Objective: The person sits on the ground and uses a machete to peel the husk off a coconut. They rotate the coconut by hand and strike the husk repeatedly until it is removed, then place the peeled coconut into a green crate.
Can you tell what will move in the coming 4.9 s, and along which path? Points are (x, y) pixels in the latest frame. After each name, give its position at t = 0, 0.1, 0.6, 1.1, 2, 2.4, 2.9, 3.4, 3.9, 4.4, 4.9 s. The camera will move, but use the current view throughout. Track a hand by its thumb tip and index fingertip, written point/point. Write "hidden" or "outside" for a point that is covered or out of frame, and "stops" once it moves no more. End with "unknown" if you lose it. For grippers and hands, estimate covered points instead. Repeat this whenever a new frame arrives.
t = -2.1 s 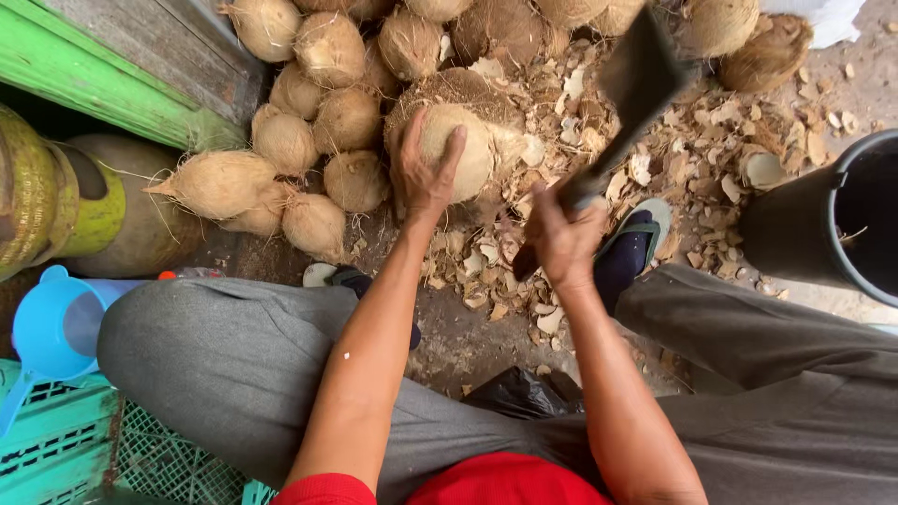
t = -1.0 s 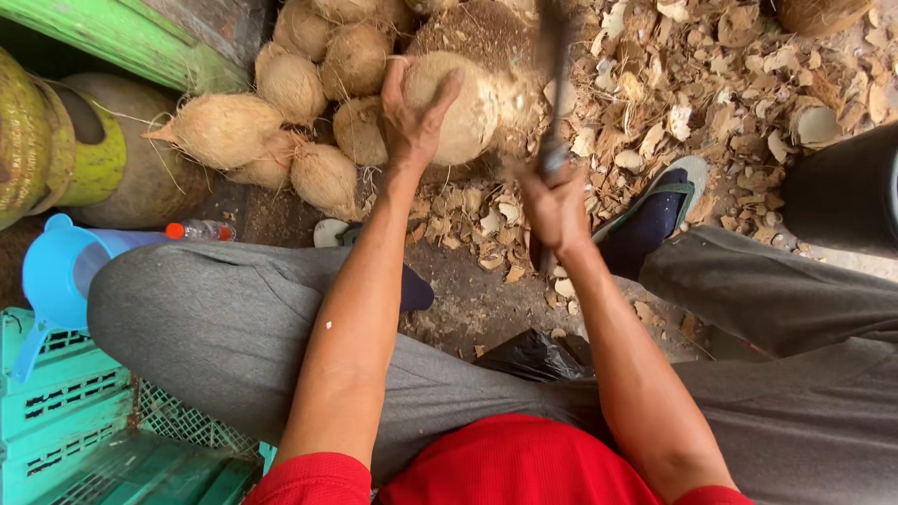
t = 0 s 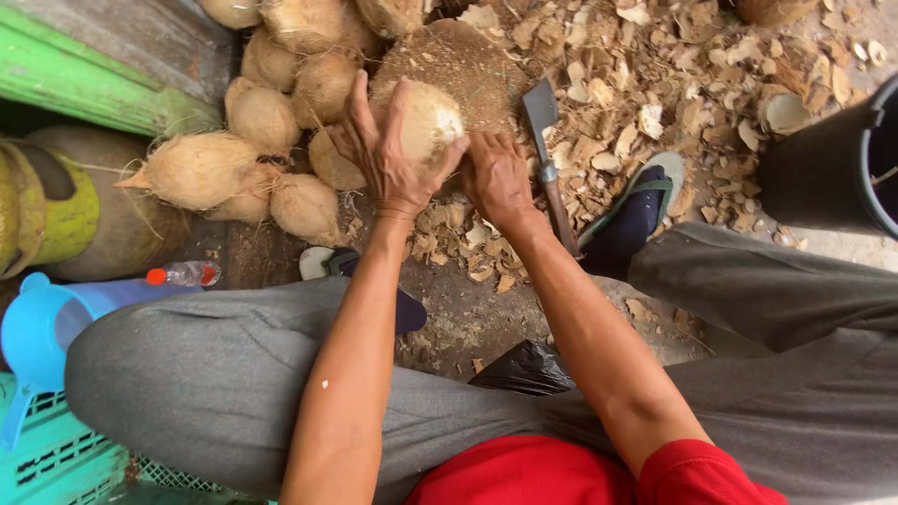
pale husked coconut: (420, 126) (416, 115) (407, 113) (406, 103) (388, 139) (405, 158) (411, 158) (411, 154) (411, 152) (415, 157) (410, 152)
machete with wooden handle: (549, 168) (549, 168) (549, 168) (549, 168) (581, 129) (489, 194) (489, 199) (515, 171) (520, 168) (512, 171) (489, 187)
left hand: (457, 138)/(402, 79) (459, 134)/(407, 73) (419, 62)/(369, 53) (437, 108)/(369, 48) (378, 98)/(359, 101) (374, 120)/(349, 125) (379, 111)/(383, 125) (372, 108)/(381, 134) (377, 112)/(379, 132) (388, 110)/(379, 129) (377, 112)/(378, 138)
right hand: (473, 152)/(472, 147) (474, 159)/(477, 164) (537, 256)/(506, 247) (689, 186)/(697, 183) (558, 168)/(561, 169) (485, 231)/(496, 239) (485, 230)/(506, 254) (495, 220)/(506, 236) (490, 210)/(503, 229) (485, 209)/(509, 239) (484, 220)/(482, 230)

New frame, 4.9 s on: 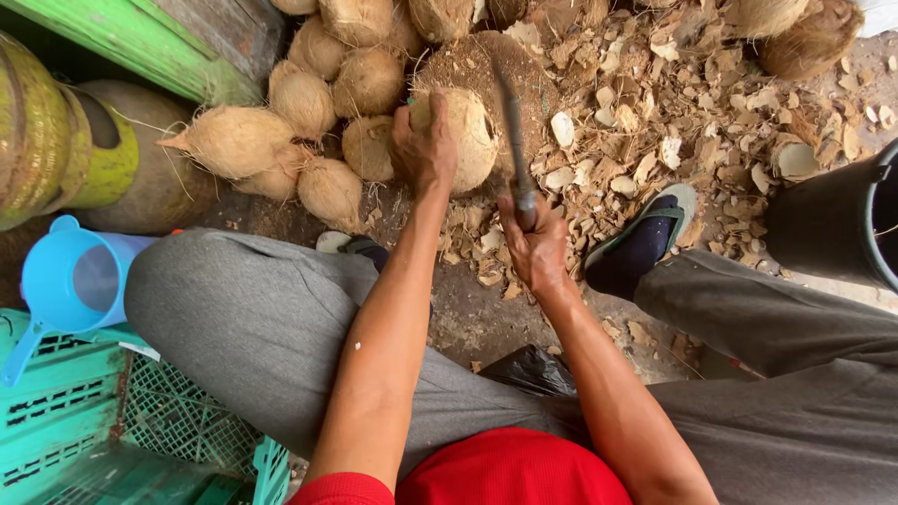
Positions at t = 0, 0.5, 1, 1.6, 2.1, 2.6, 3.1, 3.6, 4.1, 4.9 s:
machete with wooden handle: (522, 182) (560, 157) (532, 185) (562, 159) (558, 171) (513, 187) (519, 184) (541, 173) (511, 182) (515, 183)
left hand: (428, 95)/(422, 122) (437, 98)/(425, 114) (429, 104)/(421, 124) (432, 92)/(420, 109) (435, 92)/(435, 123) (443, 95)/(436, 111) (472, 109)/(430, 82) (428, 94)/(434, 115) (420, 92)/(425, 115) (463, 108)/(434, 87)
right hand: (512, 213)/(508, 222) (523, 201)/(526, 215) (506, 209)/(512, 225) (523, 201)/(534, 227) (514, 201)/(517, 211) (498, 211)/(508, 226) (502, 214)/(507, 219) (505, 203)/(516, 224) (490, 210)/(507, 232) (497, 221)/(501, 232)

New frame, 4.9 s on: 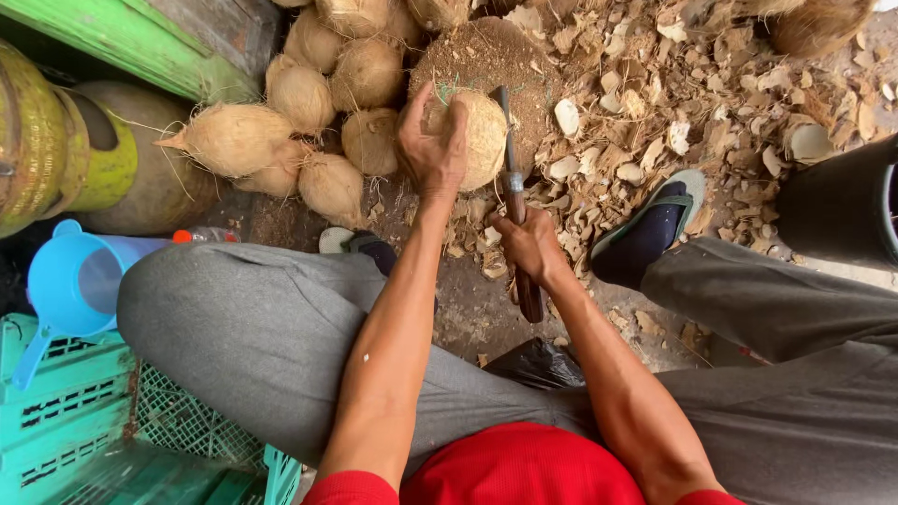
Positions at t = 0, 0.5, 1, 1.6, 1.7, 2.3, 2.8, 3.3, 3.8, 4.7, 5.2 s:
pale husked coconut: (460, 139) (447, 141) (429, 134) (433, 133) (433, 143) (443, 132) (441, 136) (446, 145) (446, 139) (437, 147) (440, 160)
machete with wooden handle: (514, 185) (524, 175) (505, 188) (533, 160) (520, 187) (511, 178) (508, 182) (526, 184) (521, 172) (534, 174) (503, 193)
left hand: (457, 112)/(427, 91) (423, 97)/(426, 110) (407, 90)/(409, 94) (411, 103)/(404, 130) (416, 100)/(404, 128) (418, 95)/(414, 128) (430, 83)/(402, 91) (434, 89)/(428, 115) (435, 100)/(424, 119) (413, 107)/(421, 113) (420, 124)/(423, 113)
right hand: (495, 224)/(500, 235) (496, 214)/(508, 224) (489, 216)/(493, 233) (497, 200)/(508, 227) (492, 214)/(501, 235) (496, 209)/(494, 220) (489, 210)/(504, 234) (507, 202)/(510, 222) (494, 207)/(496, 219) (495, 210)/(504, 229) (484, 216)/(494, 241)

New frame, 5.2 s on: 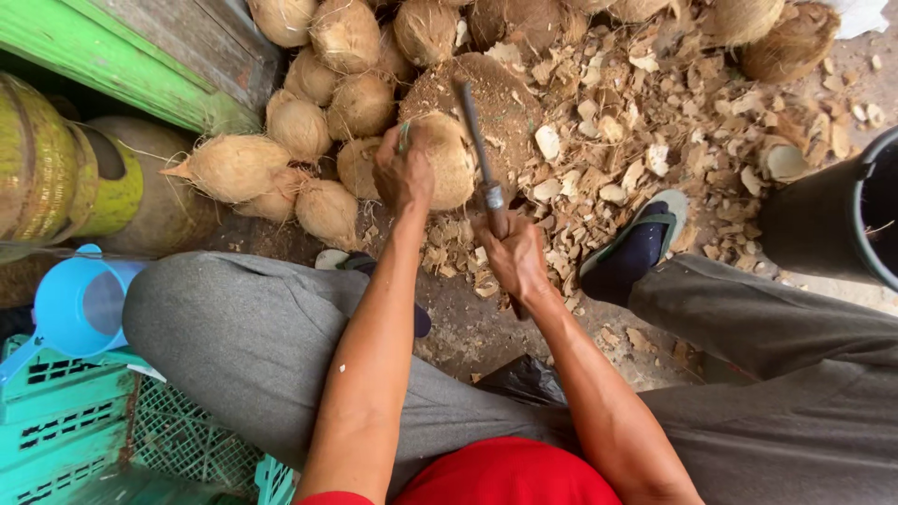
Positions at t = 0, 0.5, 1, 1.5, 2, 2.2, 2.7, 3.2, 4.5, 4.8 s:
pale husked coconut: (431, 161) (429, 143) (421, 147) (428, 149) (429, 157) (429, 147) (433, 153) (429, 135) (426, 153) (429, 151)
machete with wooden handle: (491, 191) (501, 185) (507, 172) (526, 159) (485, 188) (480, 165) (491, 182) (518, 155) (487, 188) (492, 180)
left hand: (411, 126)/(414, 116) (426, 115)/(399, 118) (408, 102)/(407, 109) (405, 105)/(408, 116) (415, 110)/(403, 111) (411, 109)/(413, 120) (423, 109)/(408, 113) (423, 95)/(405, 91) (410, 113)/(405, 110) (422, 108)/(401, 111)
right hand: (473, 214)/(484, 238) (483, 228)/(490, 241) (490, 210)/(492, 223) (489, 198)/(501, 218) (482, 203)/(481, 219) (483, 197)/(483, 209) (482, 203)/(489, 219) (495, 188)/(503, 206) (475, 211)/(472, 211) (477, 210)/(481, 223)

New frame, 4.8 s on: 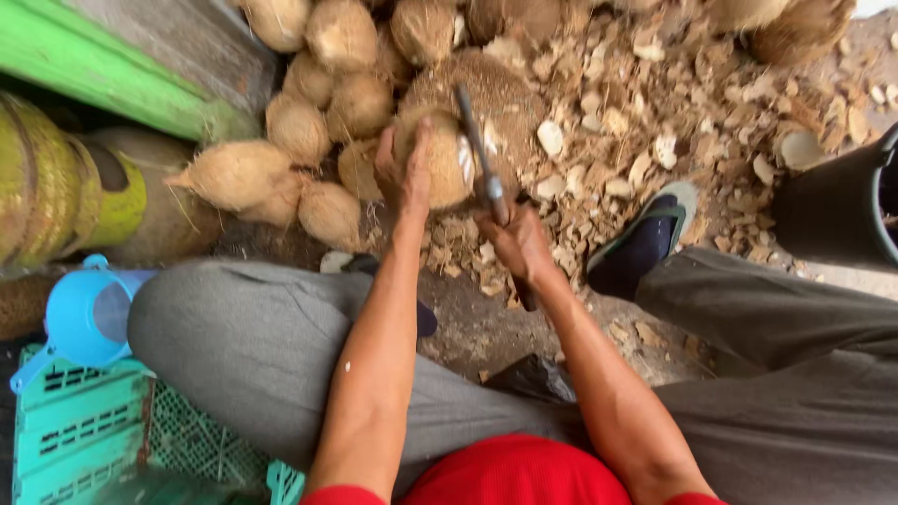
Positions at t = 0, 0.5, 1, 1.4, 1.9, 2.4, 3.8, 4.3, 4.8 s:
pale husked coconut: (429, 159) (433, 148) (427, 150) (430, 138) (431, 136) (437, 143) (428, 149) (429, 158) (434, 155)
machete with wooden handle: (492, 185) (500, 183) (517, 171) (503, 164) (529, 139) (510, 155) (528, 146) (510, 172) (509, 188)
left hand: (420, 117)/(400, 121) (418, 116)/(392, 112) (428, 119)/(415, 110) (420, 81)/(423, 107) (422, 83)/(419, 103) (430, 93)/(429, 119) (405, 107)/(412, 115) (426, 114)/(419, 115) (420, 116)/(414, 117)
right hand: (478, 215)/(482, 228) (484, 213)/(494, 227) (493, 205)/(493, 212) (485, 202)/(499, 219) (498, 182)/(509, 205) (498, 189)/(499, 207) (499, 199)/(499, 210) (492, 203)/(495, 219) (487, 212)/(497, 228)

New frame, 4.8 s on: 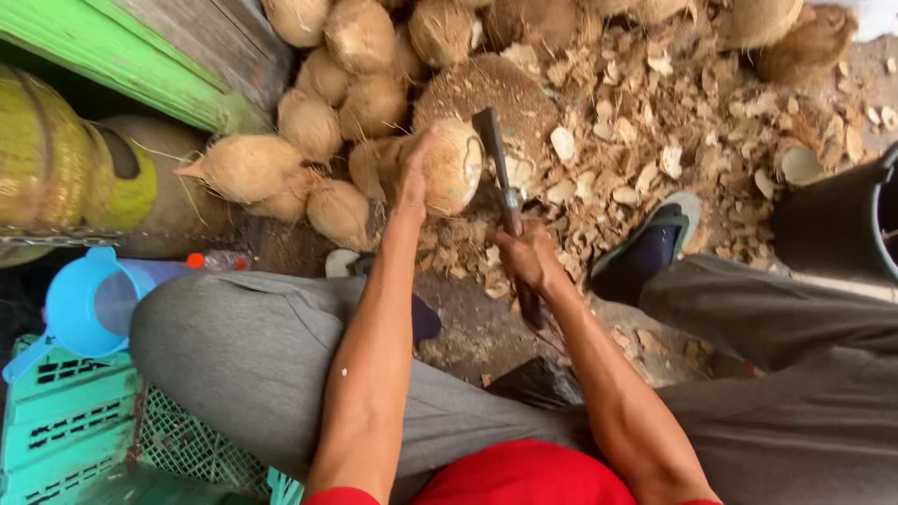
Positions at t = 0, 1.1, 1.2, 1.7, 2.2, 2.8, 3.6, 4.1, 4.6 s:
machete with wooden handle: (511, 201) (498, 189) (519, 175) (520, 181) (502, 202) (541, 179) (500, 188) (508, 187) (514, 186)
left hand: (426, 129)/(419, 129) (416, 111)/(417, 129) (414, 112)/(415, 130) (416, 116)/(414, 127) (408, 124)/(410, 120) (424, 115)/(419, 129) (427, 121)/(418, 131) (425, 139)/(417, 144) (419, 114)/(415, 132)
right hand: (489, 223)/(499, 240) (483, 219)/(488, 230) (492, 217)/(495, 228) (497, 204)/(500, 224) (483, 230)/(490, 238) (501, 212)/(498, 225) (491, 214)/(496, 231) (482, 229)/(487, 240) (493, 219)/(500, 235)

